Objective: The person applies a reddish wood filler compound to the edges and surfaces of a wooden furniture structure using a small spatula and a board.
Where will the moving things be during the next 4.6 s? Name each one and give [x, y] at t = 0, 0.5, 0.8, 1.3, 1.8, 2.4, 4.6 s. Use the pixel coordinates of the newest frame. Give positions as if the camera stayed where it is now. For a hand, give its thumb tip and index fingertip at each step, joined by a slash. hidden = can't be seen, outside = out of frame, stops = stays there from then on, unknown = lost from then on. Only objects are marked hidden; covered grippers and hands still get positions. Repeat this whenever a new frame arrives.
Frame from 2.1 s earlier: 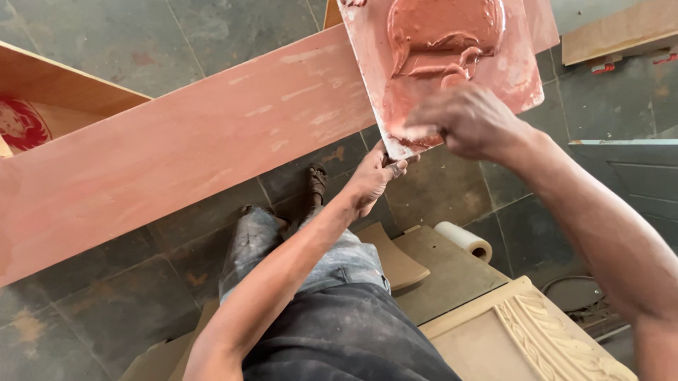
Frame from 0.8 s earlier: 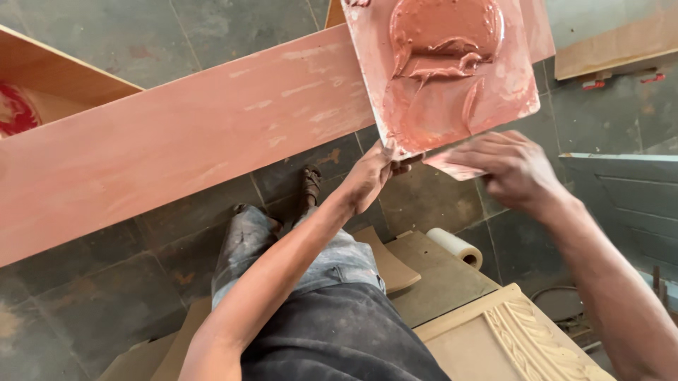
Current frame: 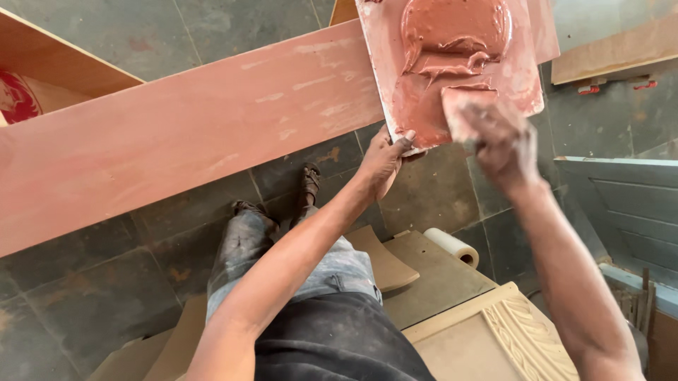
square filler mixing board: [453, 48] [451, 52] [451, 49] [415, 72] [256, 107] [230, 126] [244, 111]
flat metal putty spatula: [466, 112] [490, 101] [472, 156] [492, 112] [321, 152] [271, 204] [280, 32]
left hand: [415, 128]/[416, 116] [409, 127]/[414, 118] [412, 129]/[416, 123] [374, 170]/[375, 138] [232, 220]/[239, 178] [205, 203]/[226, 191] [223, 221]/[228, 199]
right hand: [486, 127]/[463, 109] [514, 109]/[487, 100] [497, 166]/[475, 148] [489, 128]/[495, 94] [325, 162]/[320, 151] [295, 223]/[269, 203] [285, 37]/[288, 35]

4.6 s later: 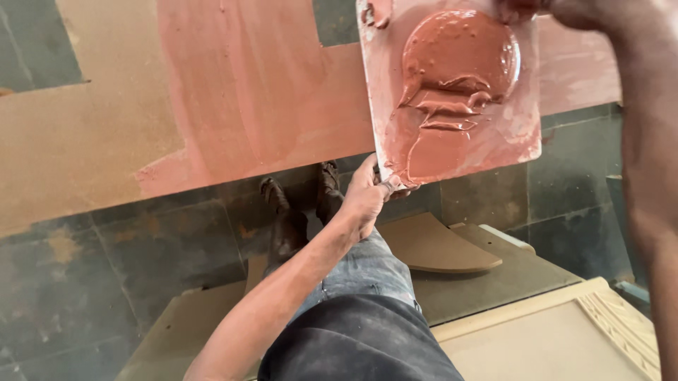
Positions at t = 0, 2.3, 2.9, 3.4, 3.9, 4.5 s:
flat metal putty spatula: [519, 8] [391, 21] [456, 155] [440, 114] [467, 104] [501, 91]
left hand: [398, 177]/[399, 157] [397, 167]/[398, 147] [386, 168]/[394, 150] [385, 170]/[393, 153] [389, 167]/[398, 153] [398, 167]/[407, 152]
right hand: [528, 14]/[523, 13] [430, 19]/[406, 25] [483, 158]/[439, 171] [460, 95]/[406, 122] unknown

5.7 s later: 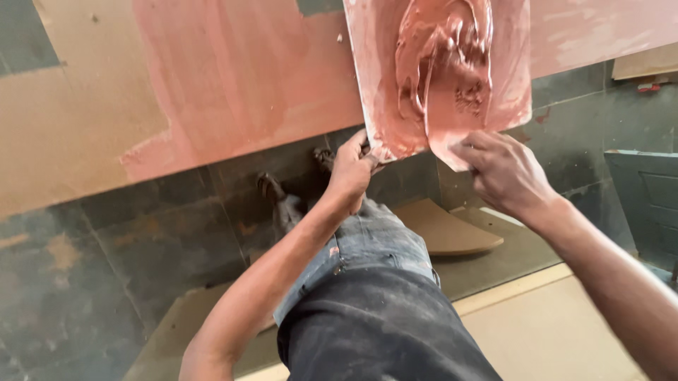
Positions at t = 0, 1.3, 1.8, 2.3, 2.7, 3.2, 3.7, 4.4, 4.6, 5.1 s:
square filler mixing board: [443, 51] [435, 58] [444, 67] [442, 62] stops
flat metal putty spatula: [453, 148] [519, 80] [477, 124] [464, 94] [441, 99] [476, 143] [469, 137] [490, 107] [460, 164] [491, 162]
left hand: [382, 146]/[387, 131] [384, 149]/[393, 140] [404, 160]/[412, 151] [404, 161]/[410, 152] [401, 162]/[407, 148] [402, 159]/[409, 148] [399, 161]/[406, 150] stops
right hand: [478, 156]/[453, 141] [535, 108]/[508, 91] [477, 119]/[479, 128] [506, 97]/[480, 84] [481, 99]/[453, 87] [495, 134]/[464, 123] [484, 134]/[457, 141] [503, 123]/[489, 111] [481, 176]/[456, 152] [487, 169]/[506, 167]

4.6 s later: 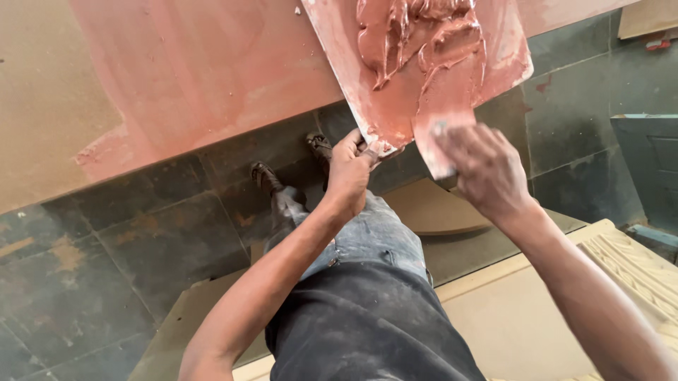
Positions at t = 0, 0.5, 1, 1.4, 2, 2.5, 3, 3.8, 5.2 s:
square filler mixing board: [415, 32] [418, 31] [419, 34] [413, 32] [416, 28] [420, 28] [415, 23] [419, 24] [422, 14]
flat metal putty spatula: [443, 141] [479, 136] [477, 111] [442, 144] [476, 103] [459, 89] [410, 123] [438, 134] [514, 74]
left hand: [380, 142]/[386, 130] [379, 141]/[385, 129] [367, 117]/[385, 132] [364, 115]/[378, 137] [371, 114]/[388, 132] [376, 114]/[395, 131] [372, 116]/[391, 129] [369, 112]/[389, 128] [370, 129]/[382, 127]
right hand: [465, 151]/[438, 128] [475, 144]/[497, 140] [473, 130]/[484, 103] [449, 158]/[447, 129] [485, 123]/[473, 103] [478, 111]/[450, 89] [458, 133]/[423, 114] [483, 142]/[456, 128] [524, 88]/[519, 75]

